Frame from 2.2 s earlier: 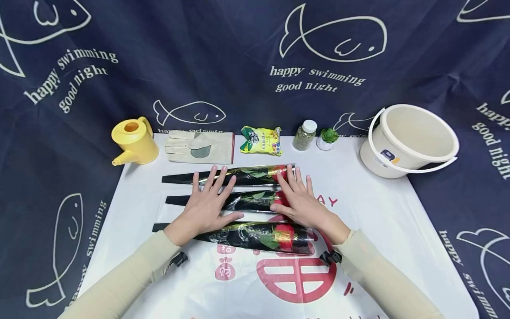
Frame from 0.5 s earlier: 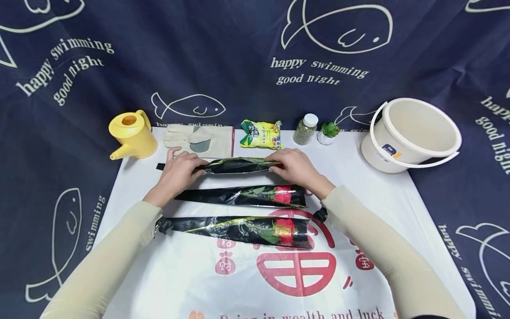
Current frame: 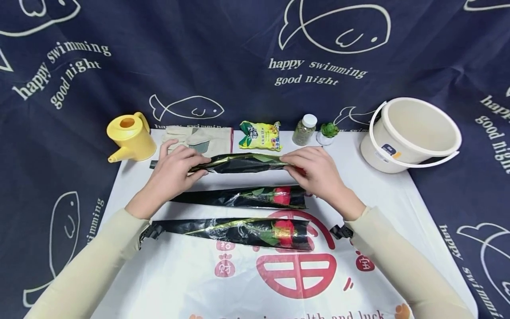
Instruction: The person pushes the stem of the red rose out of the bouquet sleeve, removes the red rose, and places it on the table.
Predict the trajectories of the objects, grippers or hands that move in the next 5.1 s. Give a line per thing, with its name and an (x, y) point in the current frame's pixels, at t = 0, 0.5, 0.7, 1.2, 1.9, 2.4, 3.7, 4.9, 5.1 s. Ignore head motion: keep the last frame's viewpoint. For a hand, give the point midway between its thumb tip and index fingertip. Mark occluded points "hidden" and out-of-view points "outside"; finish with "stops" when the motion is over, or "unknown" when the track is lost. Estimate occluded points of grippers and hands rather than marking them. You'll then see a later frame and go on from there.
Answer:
red rose: (257, 159) (261, 168) (262, 170) (267, 158) (274, 155) (278, 156) (298, 155) (305, 155) (305, 155)
black and clear bouquet sleeve: (235, 163) (241, 176) (243, 181) (245, 168) (253, 166) (255, 167) stops
left hand: (212, 168) (230, 174) (231, 183) (226, 172) (230, 169) (228, 179) (235, 176) stops
right hand: (287, 164) (295, 165) (295, 167) (307, 151) (295, 153) (299, 149) (301, 150) (292, 155) (288, 155)

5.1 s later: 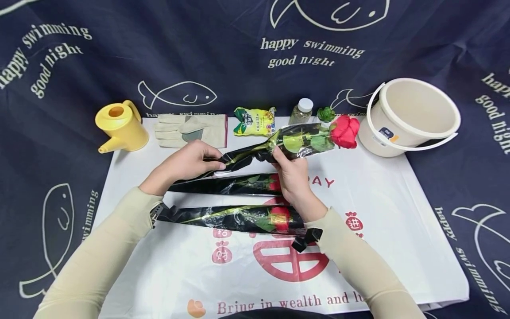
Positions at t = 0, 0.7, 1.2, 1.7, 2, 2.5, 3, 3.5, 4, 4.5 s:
red rose: (299, 142) (301, 142) (312, 140) (307, 144) (303, 142) (303, 145) (307, 140) (314, 142) (300, 145) (282, 144)
black and clear bouquet sleeve: (252, 154) (250, 151) (256, 150) (257, 152) (256, 154) (254, 161) (252, 161) (253, 157) (250, 158) (241, 153)
left hand: (227, 168) (225, 166) (216, 164) (219, 163) (230, 168) (234, 169) (232, 170) (231, 166) (229, 170) (220, 168)
right hand: (282, 143) (281, 143) (297, 134) (303, 137) (297, 137) (280, 145) (278, 146) (283, 145) (281, 151) (318, 146)

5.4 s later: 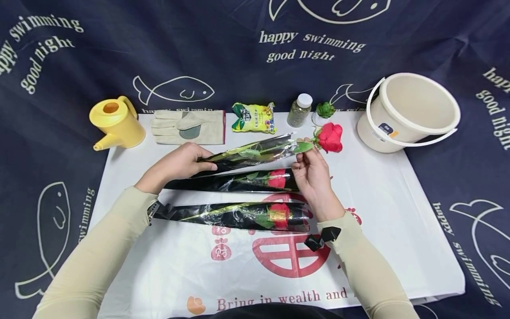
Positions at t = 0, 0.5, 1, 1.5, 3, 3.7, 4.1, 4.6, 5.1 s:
red rose: (283, 148) (289, 139) (304, 132) (345, 128) (365, 186) (364, 185) (360, 181) (340, 161) (340, 161)
black and clear bouquet sleeve: (239, 158) (239, 159) (230, 159) (221, 162) (218, 162) (220, 164) (220, 164) (226, 165) (236, 163)
left hand: (219, 169) (218, 172) (211, 174) (200, 175) (199, 178) (201, 178) (201, 179) (207, 178) (221, 170)
right hand: (310, 142) (314, 140) (334, 127) (383, 116) (364, 165) (363, 161) (361, 157) (343, 138) (277, 149)

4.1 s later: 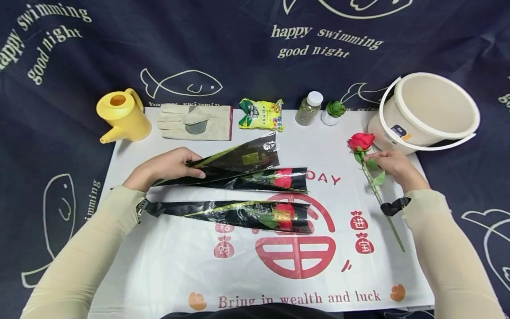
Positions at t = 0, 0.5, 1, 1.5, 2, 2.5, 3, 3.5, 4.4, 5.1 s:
black and clear bouquet sleeve: (226, 162) (235, 161) (244, 162) (244, 146) (240, 154) (239, 160) stops
red rose: (257, 179) (257, 179) (257, 179) (257, 179) (257, 179) (257, 179) (257, 179) (254, 179) (254, 179) (258, 158)
black and clear bouquet sleeve: (239, 183) (239, 183) (239, 183) (239, 183) (239, 183) (239, 183) (239, 183) (238, 180) (238, 181) (242, 159)
left hand: (207, 176) (213, 176) (228, 168) (204, 147) (195, 148) (195, 153) (225, 174) (224, 183) (224, 180) (224, 159)
right hand: (372, 159) (355, 139) (286, 149) (298, 134) (294, 139) (294, 140) (276, 166) (267, 181) (269, 180) (279, 159)

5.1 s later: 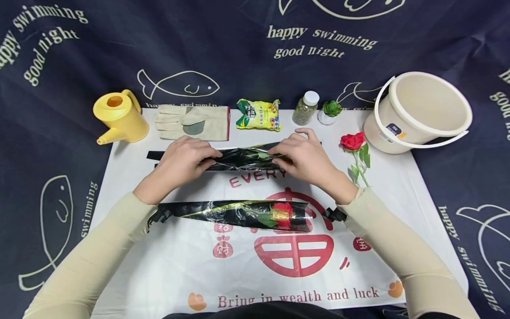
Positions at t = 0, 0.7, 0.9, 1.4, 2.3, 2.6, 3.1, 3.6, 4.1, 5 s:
red rose: (256, 157) (259, 162) (259, 163) (264, 152) (271, 146) (270, 145) (274, 144) (277, 146) (282, 145) (283, 144)
black and clear bouquet sleeve: (239, 158) (241, 166) (242, 167) (246, 157) (250, 153) (251, 152) (255, 151) stops
left hand: (222, 159) (227, 167) (226, 172) (225, 164) (231, 160) (230, 160) (230, 162) (231, 159) (237, 159) (242, 155)
right hand: (276, 158) (279, 162) (279, 163) (282, 167) (282, 148) (287, 144) (292, 138) (294, 139) (295, 138) (283, 143)

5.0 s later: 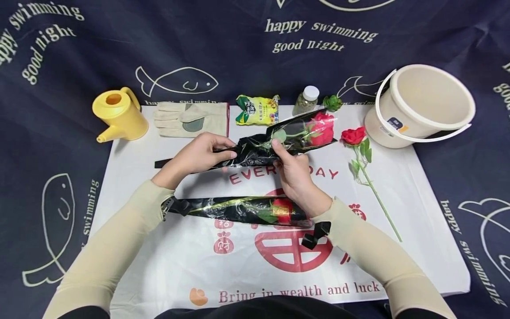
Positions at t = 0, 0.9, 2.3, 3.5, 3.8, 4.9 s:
red rose: (282, 140) (297, 138) (297, 137) (302, 134) (301, 135) (309, 138)
left hand: (241, 151) (238, 152) (244, 158) (232, 157) (243, 157) (243, 161)
right hand: (282, 139) (291, 136) (278, 139) (285, 133) (281, 135) (269, 143)

